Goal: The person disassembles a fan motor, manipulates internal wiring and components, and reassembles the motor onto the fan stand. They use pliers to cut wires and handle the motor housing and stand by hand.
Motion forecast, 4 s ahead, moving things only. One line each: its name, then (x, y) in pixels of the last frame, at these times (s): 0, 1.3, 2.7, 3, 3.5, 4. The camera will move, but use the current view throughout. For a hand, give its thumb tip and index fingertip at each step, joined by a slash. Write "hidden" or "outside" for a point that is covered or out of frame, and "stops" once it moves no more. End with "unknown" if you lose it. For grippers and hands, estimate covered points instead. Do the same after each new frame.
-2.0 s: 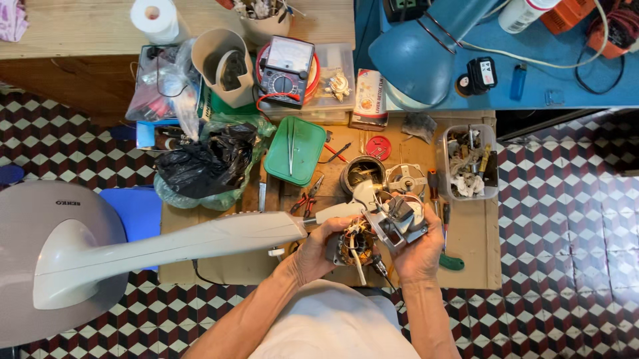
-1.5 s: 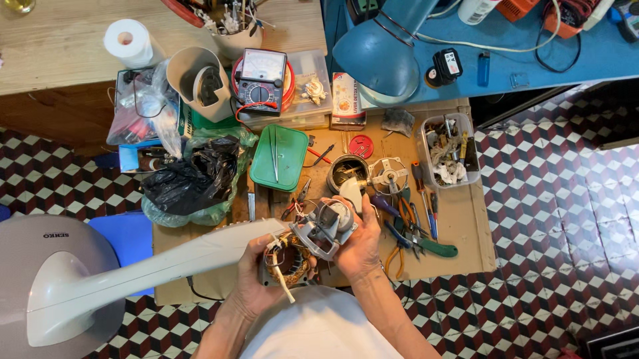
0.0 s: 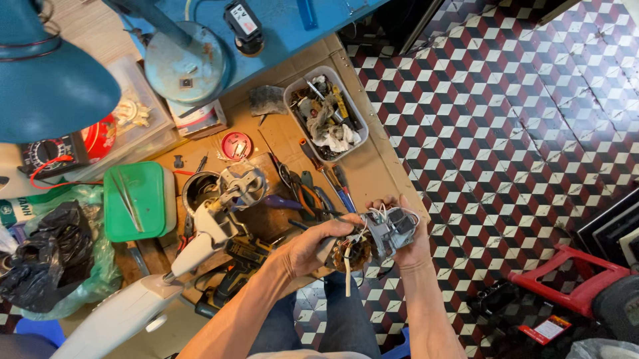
grey pedestal fan stand with rotor head: (125, 311) (125, 311) (125, 311) (125, 311) (132, 304) (138, 313)
copper-wound motor stator: (349, 249) (358, 193) (342, 166) stops
grey metal motor rear housing with gearbox: (392, 228) (385, 183) (392, 196) (374, 189) stops
left hand: (348, 225)/(362, 223) (352, 170)/(361, 178) (329, 236)/(333, 230) (173, 351)/(170, 342) outside outside/(70, 347)
right hand: (406, 198)/(387, 201) (398, 173)/(396, 171) (411, 184)/(415, 193) (360, 207)/(360, 205) (199, 221)/(213, 217) (181, 258)/(197, 246)

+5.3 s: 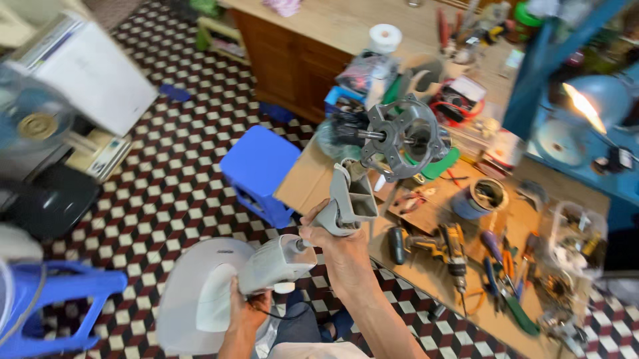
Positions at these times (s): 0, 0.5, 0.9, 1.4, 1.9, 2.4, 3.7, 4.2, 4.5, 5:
grey pedestal fan stand with rotor head: (268, 267) (246, 271) (237, 291) (256, 318) (258, 320) (254, 320) (245, 317) (241, 320) (244, 320) (245, 328)
left hand: (231, 270)/(252, 267) (216, 307)/(232, 301) (153, 340)/(165, 320) (183, 348)/(171, 322) (191, 338)/(187, 323) (183, 329)/(181, 317) (155, 339)/(160, 330) outside/(187, 343) (186, 348)/(172, 334) (190, 352)/(174, 346)
right hand: (303, 234)/(313, 218) (165, 275)/(170, 254) (179, 329)/(178, 307) (218, 346)/(217, 322) (218, 355)/(222, 324) (210, 346)/(217, 318) outside/(212, 329) outside/(210, 321) (202, 356)/(217, 317) outside/(215, 336)

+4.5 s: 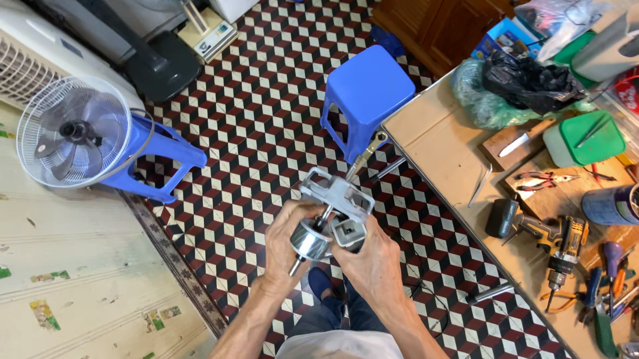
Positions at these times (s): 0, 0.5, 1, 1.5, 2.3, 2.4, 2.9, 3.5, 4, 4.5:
grey pedestal fan stand with rotor head: (337, 229) (335, 228) (337, 232) (338, 237) (336, 235) (337, 234) (336, 247) (330, 239) (318, 242) (310, 243)
left hand: (328, 228)/(321, 211) (331, 233)/(323, 222) (327, 240)/(321, 225) (328, 239)/(322, 226) (319, 240)/(319, 224) (316, 242)/(319, 224) (326, 226)/(331, 213) (344, 212)/(338, 207) (342, 200)/(341, 188) (341, 191)/(343, 177)
right hand: (335, 241)/(352, 213) (331, 249)/(347, 229) (330, 252)/(344, 229) (328, 251)/(341, 227) (327, 244)/(342, 221) (327, 243)/(341, 223) (340, 252)/(349, 218) (346, 228)/(358, 206) (340, 216)/(355, 201) (337, 212)/(353, 194)

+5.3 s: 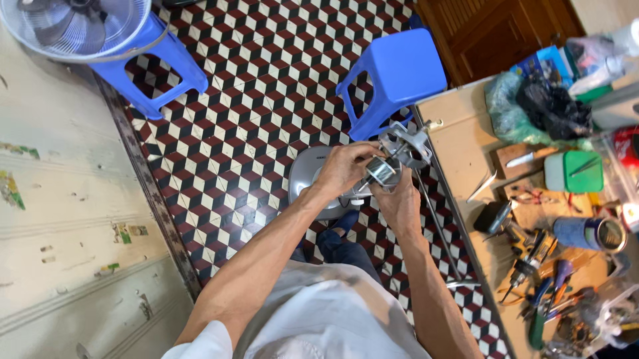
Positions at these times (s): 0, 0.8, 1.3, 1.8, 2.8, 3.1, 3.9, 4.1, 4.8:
grey pedestal fan stand with rotor head: (361, 187) (376, 190) (366, 191) (363, 192) (363, 193) (363, 192) (377, 178) (377, 178) (382, 169)
left hand: (370, 166)/(378, 157) (365, 174)/(373, 166) (361, 179)/(368, 169) (364, 180)/(370, 168) (357, 182)/(363, 169) (357, 182)/(362, 167) (350, 181)/(353, 177) (373, 196)/(358, 171) (403, 177)/(383, 166)
right hand: (370, 182)/(391, 167) (382, 214)/(389, 200) (358, 200)/(352, 197) (372, 209)/(355, 210) (364, 202)/(345, 204) (365, 199)/(344, 206) (407, 202)/(392, 200) (440, 183)/(433, 176) (430, 158)/(441, 147)

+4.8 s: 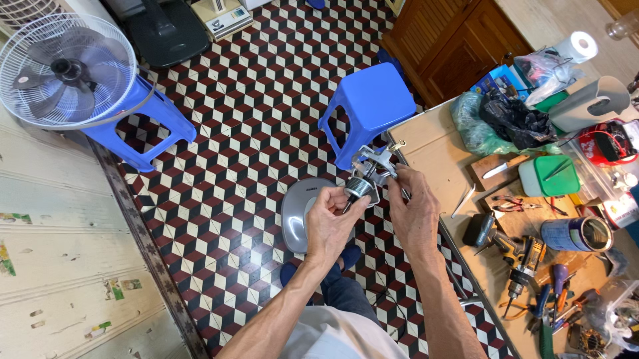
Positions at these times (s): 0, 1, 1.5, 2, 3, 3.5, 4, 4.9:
grey pedestal fan stand with rotor head: (349, 196) (346, 199) (347, 213) (356, 205) (334, 246) (334, 246) (324, 229) (337, 222)
left hand: (367, 202)/(350, 193) (374, 202)/(358, 177) (346, 199)/(335, 180) (330, 170)/(330, 164) (390, 172)/(396, 173) (387, 171)/(390, 175) (356, 176)/(359, 183) (361, 160)/(362, 179)
right hand: (390, 181)/(399, 171) (387, 186)/(397, 179) (391, 203)/(406, 186) (381, 185)/(395, 173) (333, 201)/(356, 197) (333, 221)/(353, 214) (350, 216)/(357, 209) (372, 195)/(376, 199)

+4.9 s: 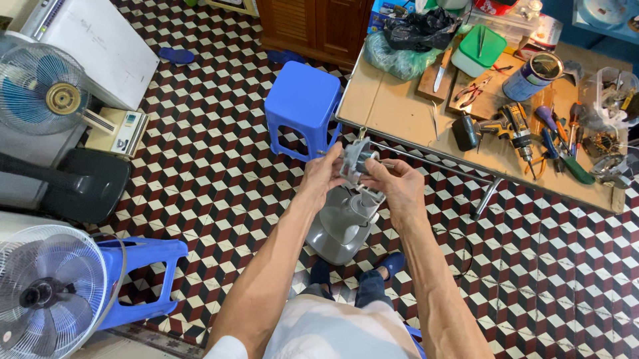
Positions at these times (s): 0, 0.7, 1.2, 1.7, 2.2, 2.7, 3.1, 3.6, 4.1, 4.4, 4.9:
grey pedestal fan stand with rotor head: (356, 202) (355, 205) (353, 206) (353, 206) (353, 206) (353, 206) (351, 204) (345, 199) (327, 214) (269, 241) (186, 301)
left hand: (337, 145)/(348, 158) (329, 145)/(341, 159) (318, 158)/(332, 165) (299, 170)/(317, 175) (317, 164)/(329, 164) (331, 178)/(331, 163) (386, 208)/(375, 190) (368, 207)/(361, 197) (343, 218)/(338, 213) (288, 233)/(279, 230) (186, 296)/(182, 296)
right hand: (370, 162)/(372, 163) (435, 178)/(417, 180) (431, 228)/(419, 229) (419, 240)/(411, 241) (426, 208)/(419, 205) (432, 202)/(425, 200) (456, 253)/(453, 251) (441, 232)/(436, 234) (440, 208)/(436, 209) (395, 209)/(394, 211) (319, 244)/(324, 244)

